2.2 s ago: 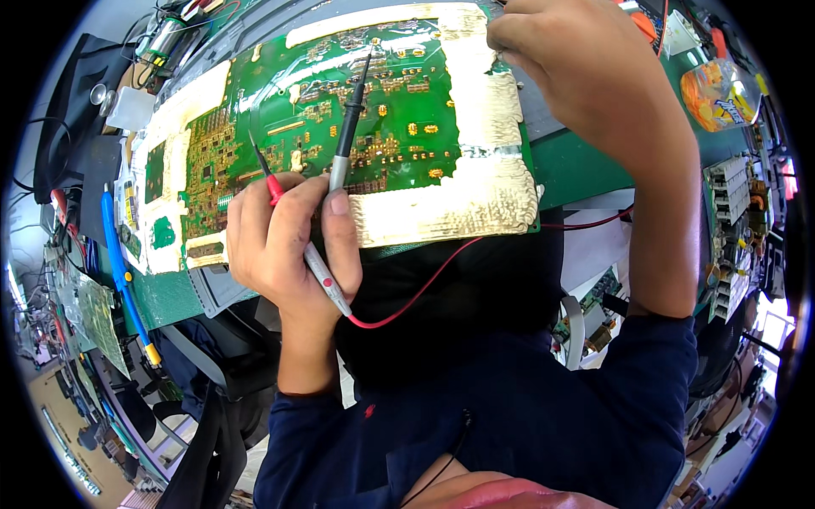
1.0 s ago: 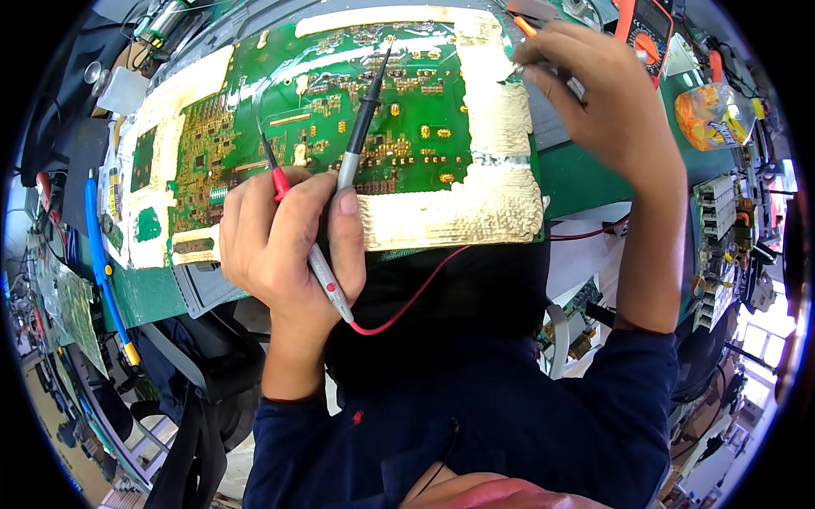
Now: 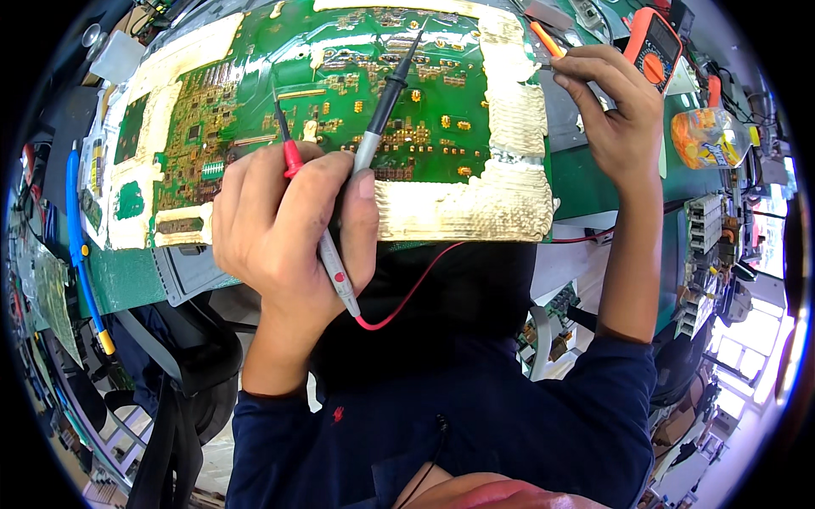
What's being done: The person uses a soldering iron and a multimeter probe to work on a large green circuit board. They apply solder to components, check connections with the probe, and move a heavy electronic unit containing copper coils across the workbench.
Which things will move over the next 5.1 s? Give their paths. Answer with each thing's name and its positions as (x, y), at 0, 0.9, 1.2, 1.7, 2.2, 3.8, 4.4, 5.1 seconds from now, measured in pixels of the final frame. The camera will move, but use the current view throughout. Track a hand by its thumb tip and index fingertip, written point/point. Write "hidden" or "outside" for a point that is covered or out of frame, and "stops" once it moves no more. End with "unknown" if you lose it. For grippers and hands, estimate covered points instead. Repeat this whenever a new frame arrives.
red multimeter probe: (306, 201) (318, 187) (319, 184) (321, 182) (325, 176) (319, 178) (304, 190) (296, 190)
metal tweezers: (568, 75) (576, 73) (576, 71) (570, 79) (561, 71) (567, 78) (633, 88) (570, 83)
right hand: (563, 76)/(557, 60) (548, 86)/(539, 64) (546, 82)/(538, 62) (548, 81)/(536, 60) (538, 71)/(526, 52) (537, 69)/(540, 49) (594, 73)/(597, 67) (550, 86)/(545, 73)

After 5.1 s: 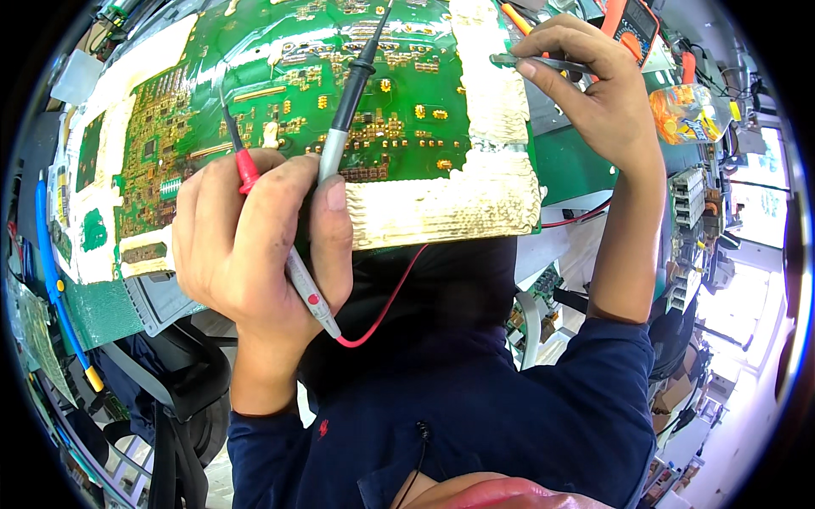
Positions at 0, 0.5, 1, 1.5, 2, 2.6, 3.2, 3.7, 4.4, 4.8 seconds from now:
red multimeter probe: (260, 201) (264, 200) (265, 203) (265, 209) (272, 206) (278, 196) (294, 187) (289, 185) stops
black multimeter probe: (349, 102) (352, 105) (355, 106) (360, 104) (362, 106) (360, 101) stops
metal tweezers: (548, 64) (548, 67) (543, 67) (549, 70) (547, 72) (552, 71) (550, 67) (553, 69) (553, 66) (518, 69)
right hand: (527, 68)/(521, 54) (523, 65)/(517, 54) (523, 67)/(516, 54) (527, 71)/(522, 62) (526, 69)/(521, 59) (523, 70)/(517, 59) (523, 66)/(517, 57) (531, 68)/(528, 60) (523, 63)/(520, 57) (503, 64)/(504, 60)

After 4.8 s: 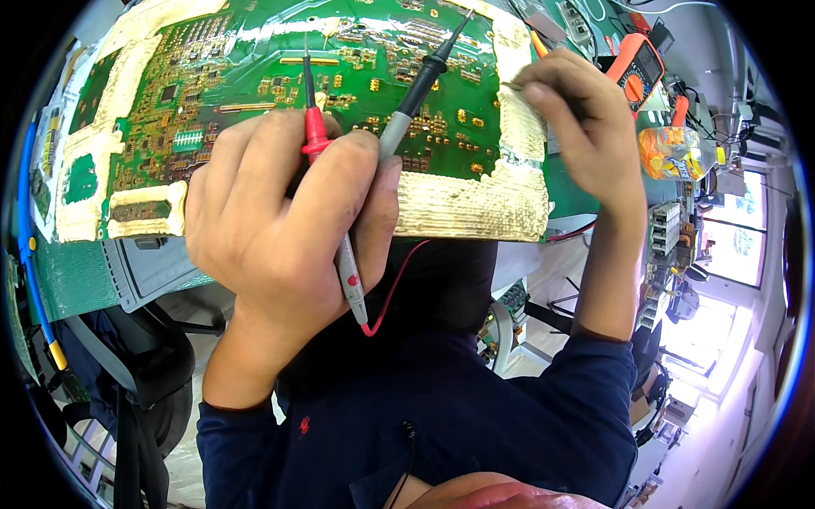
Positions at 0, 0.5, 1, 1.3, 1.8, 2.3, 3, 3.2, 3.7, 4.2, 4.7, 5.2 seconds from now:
red multimeter probe: (320, 158) (336, 166) (317, 170) (309, 170) (329, 171) (318, 168) (336, 165) (324, 166) (300, 168) (290, 168) (289, 168) (297, 168)
metal tweezers: (541, 94) (573, 97) (569, 95) (566, 94) (570, 97) (566, 95) (566, 80) (571, 100) (569, 98) (568, 88) (568, 91) (556, 81)
right hand: (530, 88)/(529, 83) (549, 90)/(549, 84) (546, 91)/(543, 86) (541, 87)/(537, 82) (547, 88)/(548, 83) (544, 88)/(541, 81) (538, 76)/(539, 71) (545, 93)/(548, 84) (543, 92)/(544, 84) (539, 85)/(541, 73) (541, 86)/(543, 77) (534, 79)/(530, 67)

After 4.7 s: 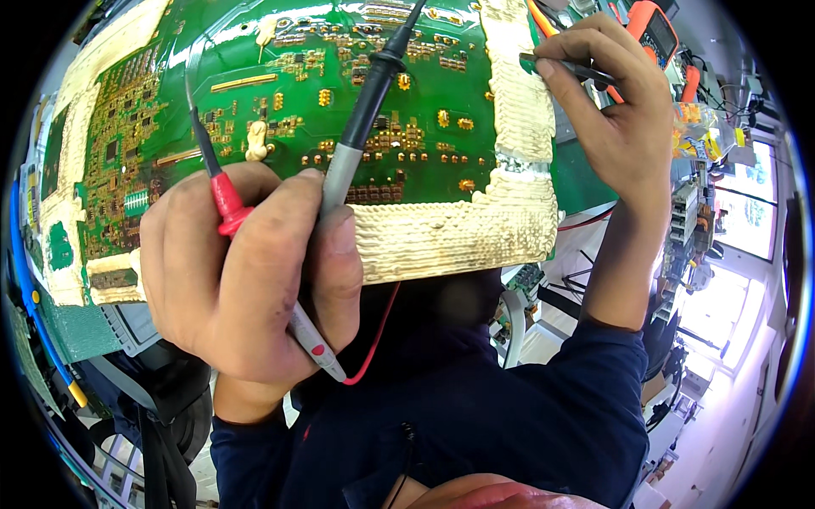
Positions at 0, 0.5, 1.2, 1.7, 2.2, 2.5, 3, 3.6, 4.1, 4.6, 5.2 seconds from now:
red multimeter probe: (237, 223) (246, 219) (250, 212) (271, 209) (243, 214) (233, 218) (227, 226) (221, 243) (226, 254) (227, 256) (220, 246)
black multimeter probe: (368, 107) (373, 105) (372, 103) (381, 98) (366, 106) (360, 103) (350, 104) (329, 126) (342, 134) (348, 133) (315, 137)
metal tweezers: (577, 70) (562, 59) (559, 54) (555, 52) (577, 76) (575, 80) (564, 75) (562, 10) (518, 51) (540, 22) (569, 59)
left hand: (328, 202)/(295, 170) (335, 199)/(298, 172) (330, 194)/(298, 169) (338, 197)/(307, 170) (326, 195)/(295, 171) (328, 197)/(297, 172) (332, 205)/(299, 174) (321, 226)/(284, 188) (333, 234)/(294, 190) (335, 237)/(297, 191) (333, 234)/(281, 192)
right hand: (544, 65)/(545, 54) (535, 58)/(529, 43) (517, 46)/(513, 34) (524, 50)/(516, 38) (545, 69)/(543, 60) (540, 67)/(537, 59) (541, 67)/(534, 58) (542, 37)/(517, 9) (524, 62)/(493, 46) (549, 41)/(510, 4) (549, 66)/(537, 50)

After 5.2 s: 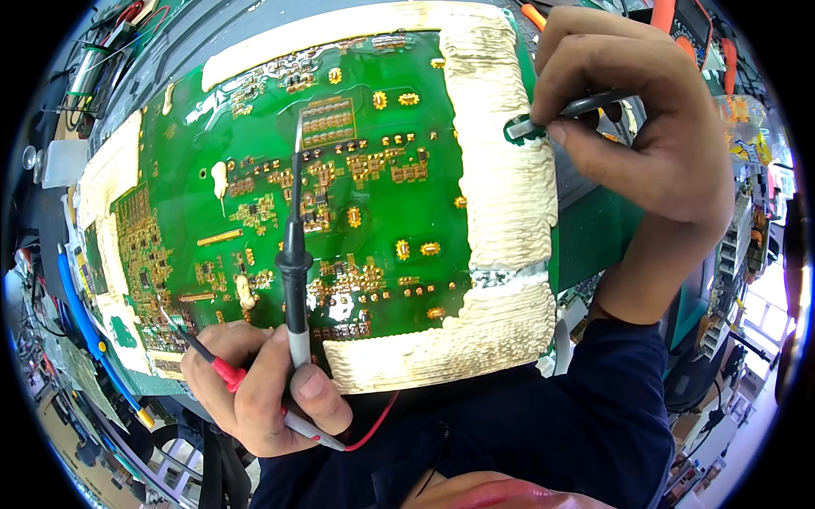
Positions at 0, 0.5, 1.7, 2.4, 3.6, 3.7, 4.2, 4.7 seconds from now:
black multimeter probe: (295, 267) (280, 281) (283, 274) (281, 271) (292, 262) (292, 261) (297, 256) (307, 253)
metal tweezers: (573, 109) (540, 122) (564, 117) (562, 114) (536, 117) (537, 118) (553, 108) (536, 120)
right hand: (546, 124)/(528, 105) (563, 135)/(550, 122) (553, 128)/(539, 119) (550, 130)/(533, 118) (541, 118)/(528, 102) (544, 121)/(532, 110) (549, 126)/(515, 107) (551, 115)/(533, 102)

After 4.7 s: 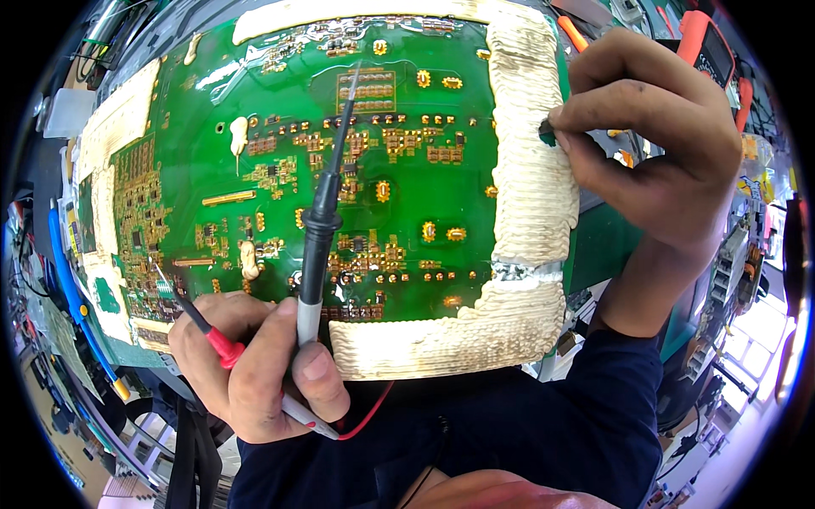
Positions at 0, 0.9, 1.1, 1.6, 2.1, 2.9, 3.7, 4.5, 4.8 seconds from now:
red multimeter probe: (232, 352) (249, 354) (246, 355) (243, 353) (238, 350) (236, 344) (240, 342) (247, 341) (247, 342)
black multimeter probe: (321, 227) (356, 227) (352, 225) (346, 222) (338, 217) (334, 212) (339, 212) (349, 210) (350, 209)
metal tweezers: (567, 126) (571, 129) (591, 120) (599, 115) (596, 107) (597, 99) (602, 100) stops
left hand: (318, 340)/(281, 295) (340, 338)/(301, 296) (339, 340)/(301, 296) (338, 341)/(296, 296) (331, 337)/(289, 290) (332, 330)/(286, 285) (332, 326)/(292, 285) stops
right hand: (580, 124)/(569, 108) (582, 133)/(578, 112) (585, 134)/(575, 86) (580, 128)/(613, 97) (579, 124)/(609, 84) (564, 119)/(589, 84) (573, 120)/(595, 90) (578, 117)/(599, 82) (581, 119)/(604, 82)

